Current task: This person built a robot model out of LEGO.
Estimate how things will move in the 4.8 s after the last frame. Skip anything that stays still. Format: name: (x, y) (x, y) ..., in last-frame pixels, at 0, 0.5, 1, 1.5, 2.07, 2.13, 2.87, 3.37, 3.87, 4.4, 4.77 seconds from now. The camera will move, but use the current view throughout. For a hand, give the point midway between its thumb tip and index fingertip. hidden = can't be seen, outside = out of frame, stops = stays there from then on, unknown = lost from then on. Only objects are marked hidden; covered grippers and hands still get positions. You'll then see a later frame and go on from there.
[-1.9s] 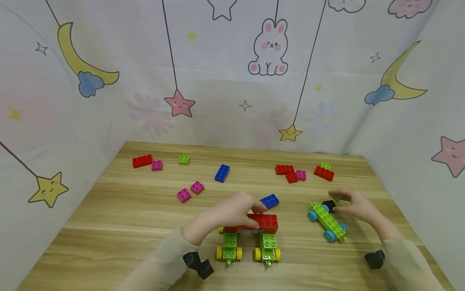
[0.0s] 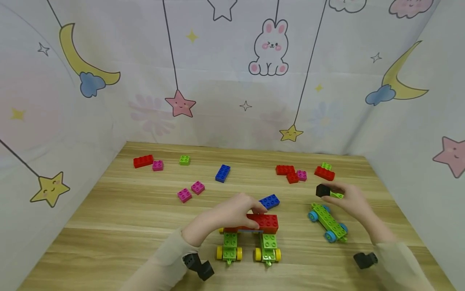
black square brick: (323, 191) (301, 193) (286, 208) (281, 217) stops
left hand: (259, 219) (259, 219) (259, 219) (259, 220) (259, 220) (259, 220) (259, 220) (259, 220) (259, 219) (248, 200) (220, 172)
right hand: (316, 190) (294, 191) (279, 206) (273, 216) (271, 217) (271, 217) (271, 217) (271, 218) (269, 218) stops

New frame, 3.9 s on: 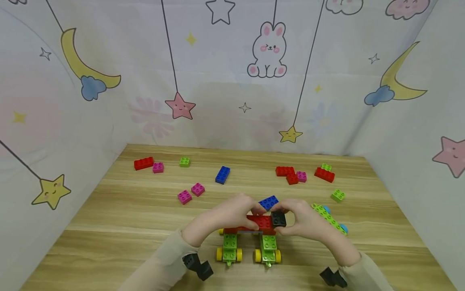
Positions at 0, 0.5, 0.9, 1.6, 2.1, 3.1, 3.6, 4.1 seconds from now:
left hand: (259, 220) (248, 201) (220, 173) (186, 155) (181, 155) (185, 160) (186, 163) (185, 165)

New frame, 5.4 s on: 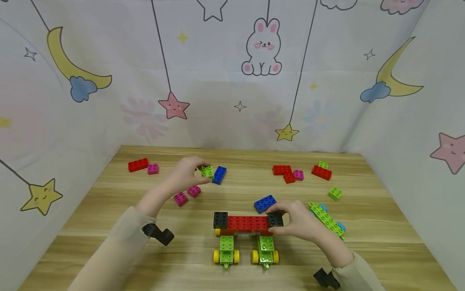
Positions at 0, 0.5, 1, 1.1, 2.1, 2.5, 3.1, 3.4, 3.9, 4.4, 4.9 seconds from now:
lime green square brick: (208, 172) (224, 189) (236, 210) (238, 212) (240, 220) stops
left hand: (208, 173) (225, 190) (238, 210) (239, 213) (242, 220) stops

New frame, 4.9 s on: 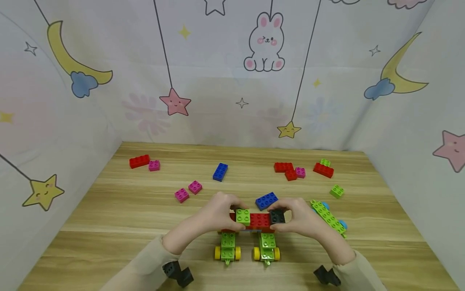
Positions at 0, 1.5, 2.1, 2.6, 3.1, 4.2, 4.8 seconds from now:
lime green square brick: (336, 191) (336, 191) (336, 191) (336, 191) (337, 191) (336, 188) (319, 173)
right hand: (265, 218) (281, 198) (321, 180) (331, 182) (330, 188) (329, 187) (311, 173)

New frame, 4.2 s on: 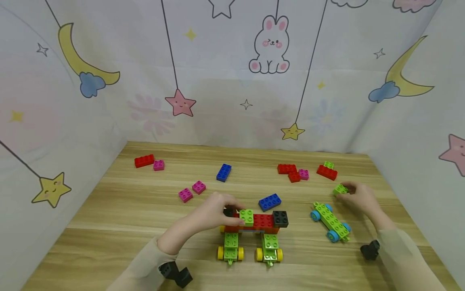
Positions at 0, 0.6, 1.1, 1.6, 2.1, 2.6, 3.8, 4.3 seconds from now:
lime green square brick: (340, 190) (323, 175) (290, 183) (269, 200) (262, 213) (260, 217) stops
right hand: (332, 189) (315, 174) (284, 183) (262, 200) (255, 212) (252, 216) stops

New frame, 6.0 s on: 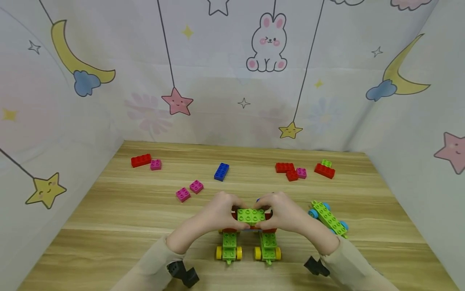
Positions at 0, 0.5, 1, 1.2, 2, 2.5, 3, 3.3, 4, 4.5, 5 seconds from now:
blue rectangular brick: (266, 200) (266, 200) (266, 200) (266, 200) (266, 200) (266, 200) (266, 200) (266, 200) (267, 202) (268, 201) (271, 189)
right hand: (249, 217) (249, 216) (249, 216) (249, 216) (249, 216) (261, 193) (268, 191) (267, 194) (263, 200) (263, 199) (265, 188)

